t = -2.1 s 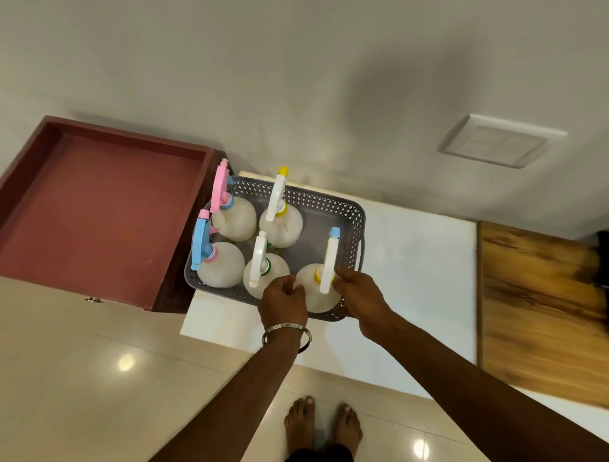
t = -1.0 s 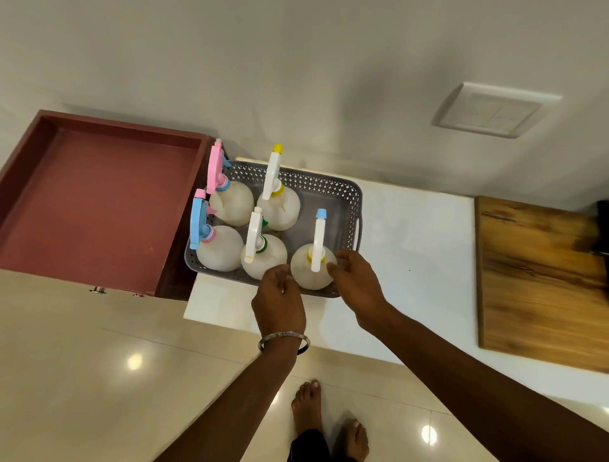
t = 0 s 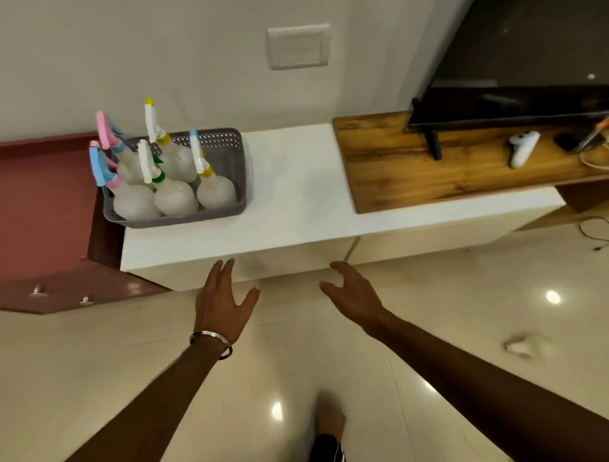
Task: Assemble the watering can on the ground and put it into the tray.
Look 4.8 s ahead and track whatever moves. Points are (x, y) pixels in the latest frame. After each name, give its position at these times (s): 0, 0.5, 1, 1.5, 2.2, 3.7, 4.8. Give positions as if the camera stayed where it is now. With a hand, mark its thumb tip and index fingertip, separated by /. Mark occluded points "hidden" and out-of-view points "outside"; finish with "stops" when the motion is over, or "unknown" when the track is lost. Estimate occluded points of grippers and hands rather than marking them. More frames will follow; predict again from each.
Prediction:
white spray head with yellow collar and tube: hidden (518, 457) (518, 457) (518, 457) (516, 456) outside outside
left hand: (256, 287)/(231, 259) (303, 416)/(277, 376) outside/(398, 431) (536, 393)/(527, 354) (528, 368)/(527, 346) (557, 356)/(544, 358) (550, 347)/(550, 362)
right hand: (322, 281)/(331, 261) (390, 444)/(400, 413) outside (585, 457)/(589, 442) (530, 450)/(542, 448) outside outside

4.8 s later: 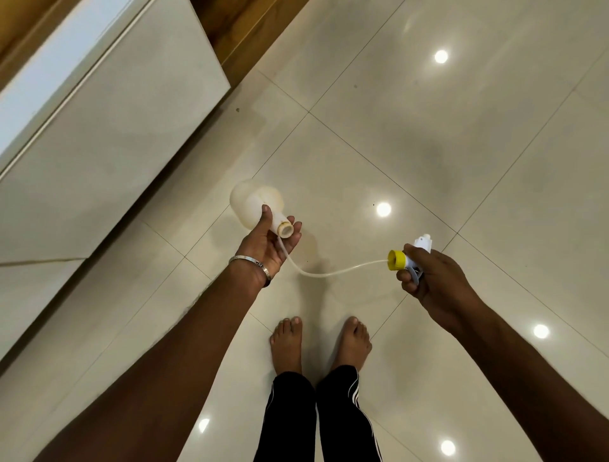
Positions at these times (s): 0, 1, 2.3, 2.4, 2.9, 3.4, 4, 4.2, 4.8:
translucent spray bottle body: (259, 206) (258, 218) (253, 235) (251, 234) (261, 237) (272, 243) (274, 232) (271, 228) (252, 214)
white spray head with yellow collar and tube: (413, 254) (395, 245) (430, 214) (418, 217) (417, 203) (415, 165) (360, 142) (393, 135) (306, 161)
left hand: (270, 204)/(287, 217) (284, 215)/(294, 221) (278, 225)/(293, 232) (275, 224)/(291, 231) (284, 230)/(299, 236) (299, 240)/(318, 243) (286, 230)/(313, 231) (282, 227)/(310, 228) (262, 215)/(292, 213)
right hand: (405, 245)/(404, 255) (381, 238)/(381, 240) (361, 242)/(360, 241) (357, 249)/(355, 248) (345, 249)/(345, 246) (322, 254)/(321, 242) (308, 254)/(301, 244) (299, 251)/(297, 238) (277, 242)/(274, 218)

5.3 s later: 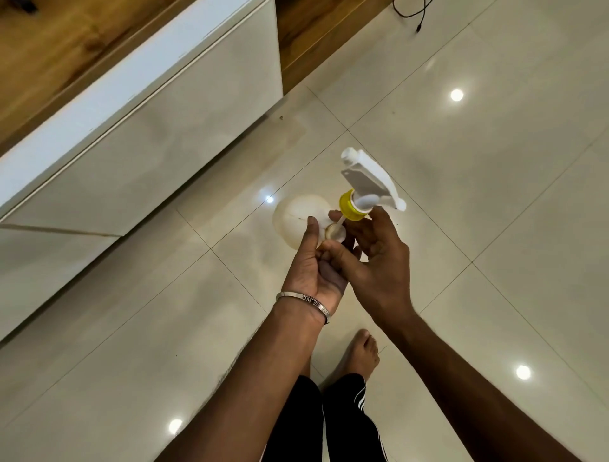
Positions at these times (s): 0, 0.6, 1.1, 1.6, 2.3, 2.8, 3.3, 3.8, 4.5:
translucent spray bottle body: (304, 219) (294, 209) (285, 211) (270, 220) (286, 218) (309, 222) (326, 241) (343, 258) (326, 268)
white spray head with yellow collar and tube: (367, 187) (342, 180) (334, 214) (361, 206) (386, 207) (410, 183) (399, 199) (400, 190) (388, 186)
left hand: (318, 219)/(340, 221) (310, 209)/(334, 210) (305, 206)/(327, 212) (312, 214)/(330, 215) (341, 227)/(336, 216) (307, 254)/(321, 234) (349, 261)/(305, 217) (364, 298)/(325, 236) (290, 257)/(334, 264)
right hand: (326, 244)/(348, 205) (324, 204)/(351, 165) (314, 229)/(330, 204) (333, 215)/(334, 208) (347, 201)/(329, 205) (376, 189)/(363, 193) (370, 195)/(363, 203) (380, 198)/(369, 206) (362, 197)/(348, 206)

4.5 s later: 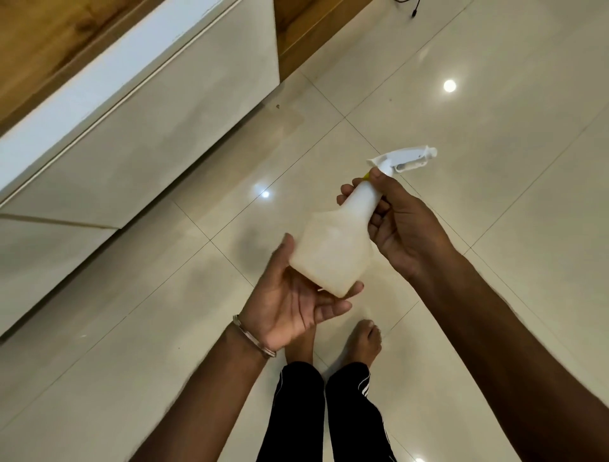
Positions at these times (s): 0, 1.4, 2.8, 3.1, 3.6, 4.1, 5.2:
translucent spray bottle body: (335, 247) (176, 379) hidden outside outside outside outside
white spray head with yellow collar and tube: (396, 162) (112, 321) hidden outside outside outside outside
left hand: (299, 235)/(342, 243) outside/(116, 377) unknown
right hand: (370, 173)/(355, 185) outside/(183, 356) unknown

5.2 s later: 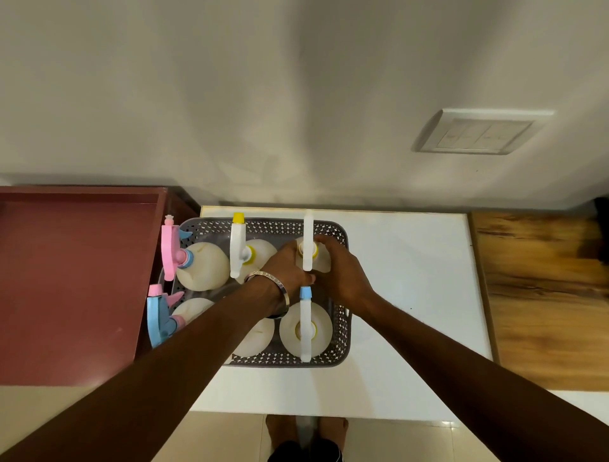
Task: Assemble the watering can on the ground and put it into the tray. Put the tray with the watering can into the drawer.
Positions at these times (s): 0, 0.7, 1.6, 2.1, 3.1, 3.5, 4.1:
white drawer: (324, 378) (324, 378) (324, 378) (324, 378) (323, 396) (324, 431) outside
left hand: (314, 279)/(308, 248) (291, 290)/(277, 292) outside (242, 414)/(267, 399) (239, 438)/(266, 405) outside/(266, 458) outside
right hand: (305, 271)/(315, 239) (356, 283)/(364, 247) outside (369, 412)/(358, 396) (375, 438)/(351, 410) outside/(347, 461) outside

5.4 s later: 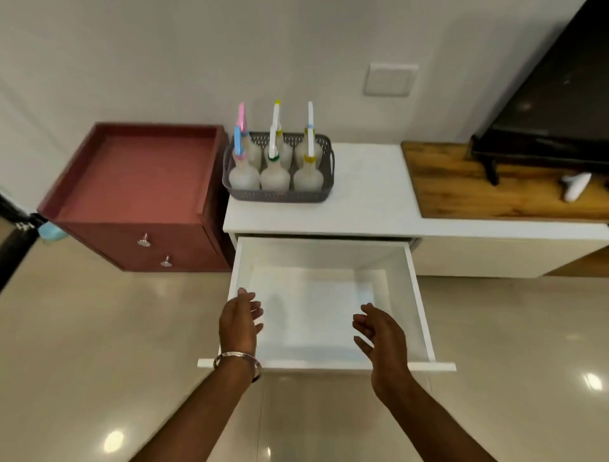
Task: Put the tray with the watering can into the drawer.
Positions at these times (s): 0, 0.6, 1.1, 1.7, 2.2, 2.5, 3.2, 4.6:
gray perforated plastic tray: (279, 170) (279, 170) (283, 175) (285, 176) (302, 201) (316, 235) (323, 296) (320, 301)
left hand: (244, 292)/(257, 297) (203, 140)/(200, 137) (223, 148)/(224, 151) (229, 155)/(233, 159) (242, 182)/(244, 181) (250, 219)/(254, 218) (271, 289)/(269, 285) (264, 300)/(271, 301)
right hand: (364, 311)/(359, 314) (340, 145)/(344, 146) (325, 148)/(332, 148) (333, 159)/(326, 162) (352, 181)/(349, 186) (374, 213)/(365, 215) (376, 279)/(369, 281) (382, 308)/(378, 306)

